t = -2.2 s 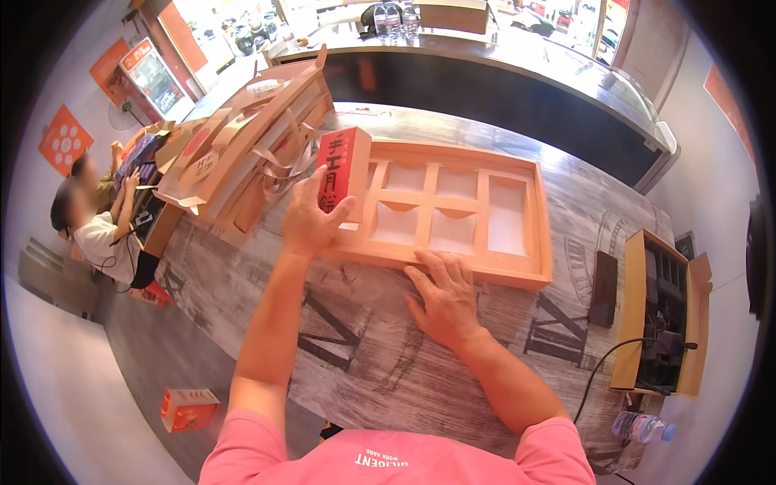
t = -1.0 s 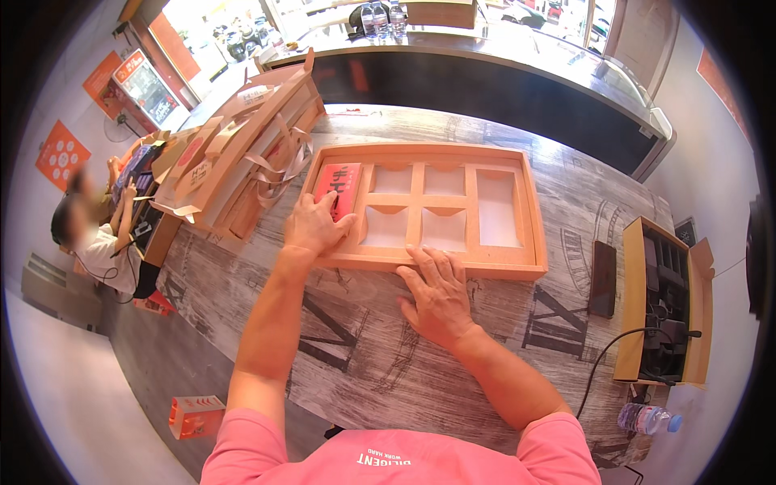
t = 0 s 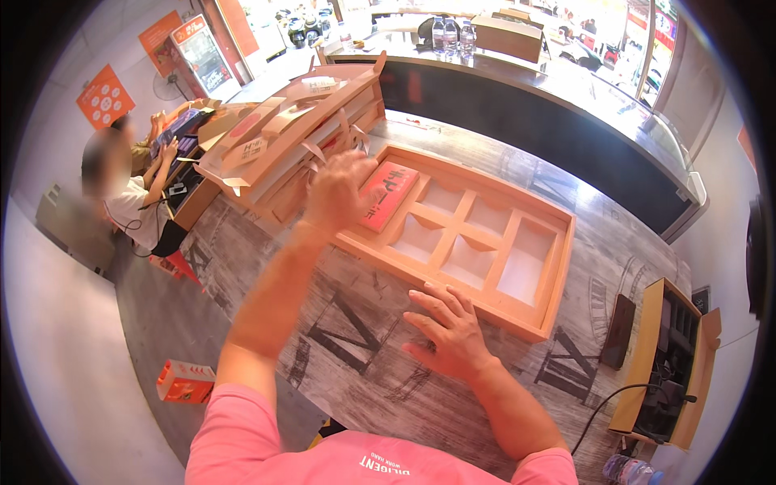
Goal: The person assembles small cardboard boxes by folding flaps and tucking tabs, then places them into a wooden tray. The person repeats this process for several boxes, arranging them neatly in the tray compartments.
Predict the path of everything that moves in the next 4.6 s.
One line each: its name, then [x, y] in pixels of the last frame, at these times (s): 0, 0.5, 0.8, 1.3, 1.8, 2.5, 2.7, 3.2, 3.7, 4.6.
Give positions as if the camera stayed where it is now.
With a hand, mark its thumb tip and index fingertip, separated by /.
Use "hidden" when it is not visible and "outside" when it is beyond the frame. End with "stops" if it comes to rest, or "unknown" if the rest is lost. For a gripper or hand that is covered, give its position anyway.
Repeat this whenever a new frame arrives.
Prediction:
small kraft box with red diamond: [285, 120] [283, 113] [283, 111] [285, 112] [286, 102] [390, 194] [438, 241] [470, 288] [453, 299] [421, 335]
left hand: [380, 186]/[370, 162] [282, 119]/[270, 109] [286, 128]/[268, 113] [280, 124]/[261, 110] [266, 99]/[251, 93] [316, 206]/[295, 166] [395, 298]/[385, 236] [445, 363]/[436, 291] [412, 331]/[411, 273] [412, 297]/[417, 293]

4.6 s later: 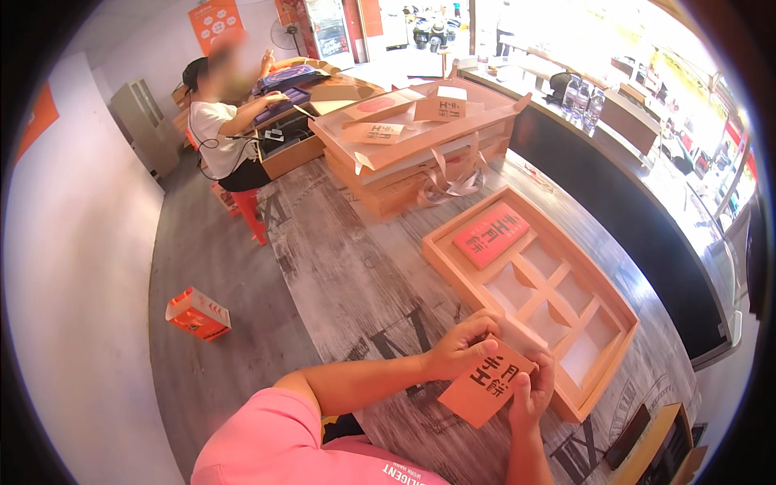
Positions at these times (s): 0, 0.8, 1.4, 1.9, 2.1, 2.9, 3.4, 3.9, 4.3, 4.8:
small kraft box with red diamond: [487, 382] [479, 380] [482, 380] [485, 380] [486, 384] [499, 354] [499, 368] [494, 360] stops
left hand: [495, 344]/[497, 342] [501, 351]/[506, 340] [498, 339]/[511, 332] [496, 335]/[506, 338] [497, 340]/[506, 344] [491, 355]/[501, 324] [499, 350]/[505, 346] [498, 341]/[504, 337] [493, 352]/[506, 338] [481, 375]/[498, 353]
right hand: [520, 377]/[528, 355] [516, 372]/[521, 368] [505, 374]/[520, 359] [507, 376]/[524, 354] [510, 375]/[525, 357] [528, 391]/[531, 342] [505, 374]/[514, 355] [492, 381]/[510, 361] [499, 379]/[510, 361] [502, 375]/[508, 362]

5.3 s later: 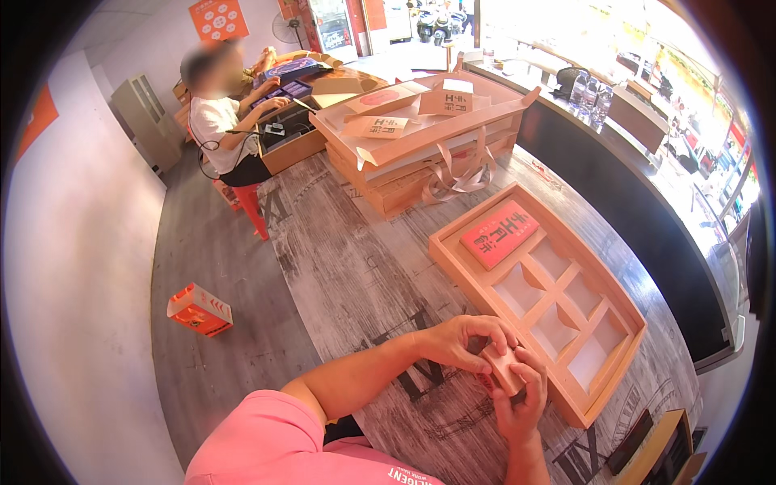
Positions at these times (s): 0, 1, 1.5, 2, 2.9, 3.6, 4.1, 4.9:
small kraft box with red diamond: [501, 369] [501, 364] [502, 365] [502, 366] [520, 359] [520, 335] [502, 360] [521, 347]
left hand: [487, 376]/[500, 356] [482, 370]/[488, 353] [482, 365]/[488, 353] [484, 362]/[499, 341] [489, 396]/[512, 315] [497, 363]/[502, 294] [478, 313]/[502, 339] [497, 364]/[502, 335]
right hand: [496, 387]/[512, 367] [497, 386]/[509, 375] [496, 386]/[508, 376] [493, 386]/[506, 372] [538, 366]/[525, 340] [500, 392]/[529, 353] [500, 392]/[532, 348] [489, 384]/[535, 355]

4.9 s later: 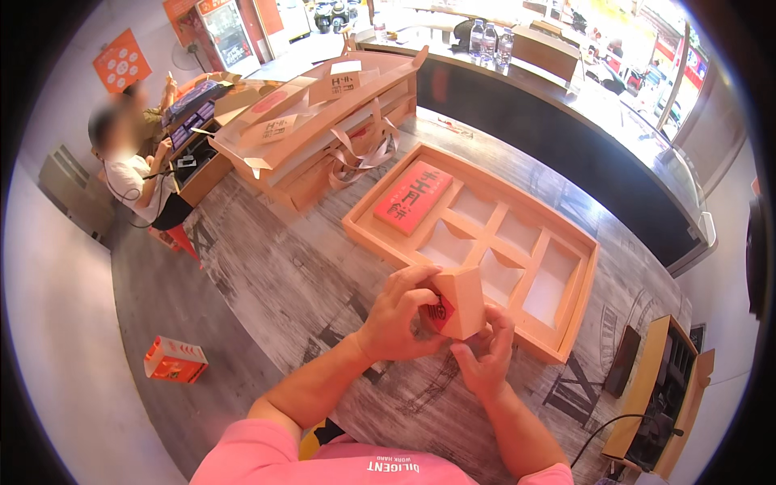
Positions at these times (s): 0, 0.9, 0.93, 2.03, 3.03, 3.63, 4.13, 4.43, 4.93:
small kraft box with red diamond: [455, 303] [482, 190] [482, 190] [474, 204] [452, 205] stops
small kraft box with red diamond: [274, 129] [274, 129] [274, 129] [274, 129] [280, 128] [278, 77] [443, 253] [466, 318] [460, 332]
left hand: [444, 326]/[435, 296] [463, 205]/[482, 169] [462, 205]/[484, 169] [462, 214]/[488, 184] [268, 152]/[284, 110] [269, 106]/[264, 54] [442, 293]/[422, 191] [456, 354]/[444, 266] [440, 333]/[447, 279]
right hand: [445, 347]/[482, 306] [440, 337]/[460, 298] [440, 337]/[460, 298] [445, 338]/[462, 300] [442, 343]/[457, 309] [426, 359]/[441, 320] [451, 365]/[488, 313] [467, 364]/[503, 315] [477, 357]/[505, 302]

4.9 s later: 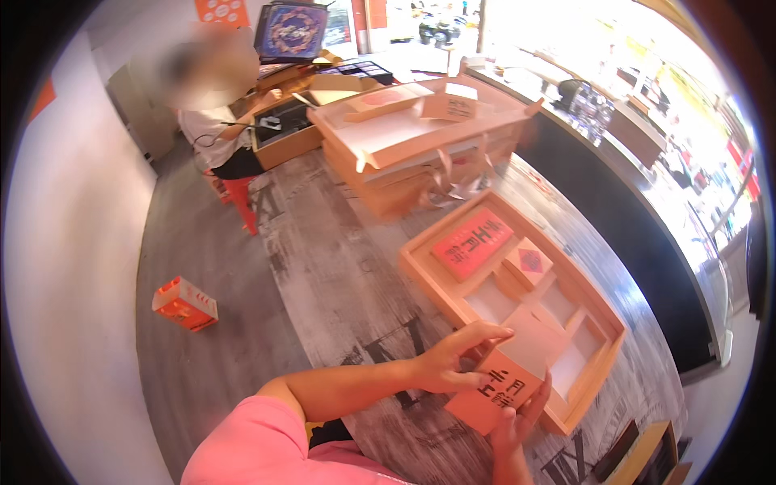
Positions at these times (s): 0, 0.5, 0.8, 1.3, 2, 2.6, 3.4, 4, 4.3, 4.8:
small kraft box with red diamond: [502, 383] [471, 390] [471, 395] [468, 396] [468, 399] [465, 400] [457, 404] [460, 401] [465, 410] [469, 414]
left hand: [484, 380]/[510, 332] [467, 375]/[498, 350] [472, 374]/[492, 355] [475, 369]/[478, 361] [476, 364]/[482, 347] [471, 379]/[490, 366] [471, 380]/[482, 378] [478, 373]/[483, 368] [481, 384]/[485, 377] [471, 405]/[496, 378]
right hand: [511, 410]/[546, 367] [500, 402]/[523, 376] [496, 403]/[510, 379] [495, 397]/[498, 379] [495, 403]/[514, 385] [495, 400]/[501, 387] [492, 397]/[498, 393] [482, 394]/[498, 386] [491, 395]/[503, 387] [501, 393]/[505, 386]

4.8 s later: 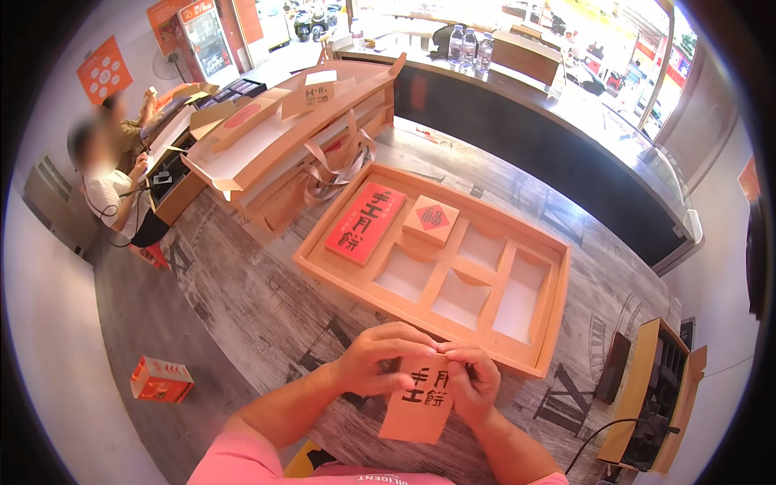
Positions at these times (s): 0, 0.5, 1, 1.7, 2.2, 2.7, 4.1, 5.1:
small kraft box with red diamond: [420, 398] [420, 394] [424, 364] [426, 369] [426, 367] [426, 369] [415, 358] [410, 332]
left hand: [414, 390]/[431, 353] [398, 406]/[427, 354] [397, 360]/[415, 332] [410, 382]/[412, 321] [416, 371]/[415, 348] [418, 365]/[414, 344] [392, 366]/[387, 352] [377, 373]/[392, 287]
right hand: [449, 364]/[449, 357] [460, 369]/[452, 345] [438, 394]/[444, 345] [461, 393]/[456, 337] [452, 384]/[469, 336] [450, 376]/[451, 357] [415, 382]/[433, 366] [415, 392]/[466, 332]

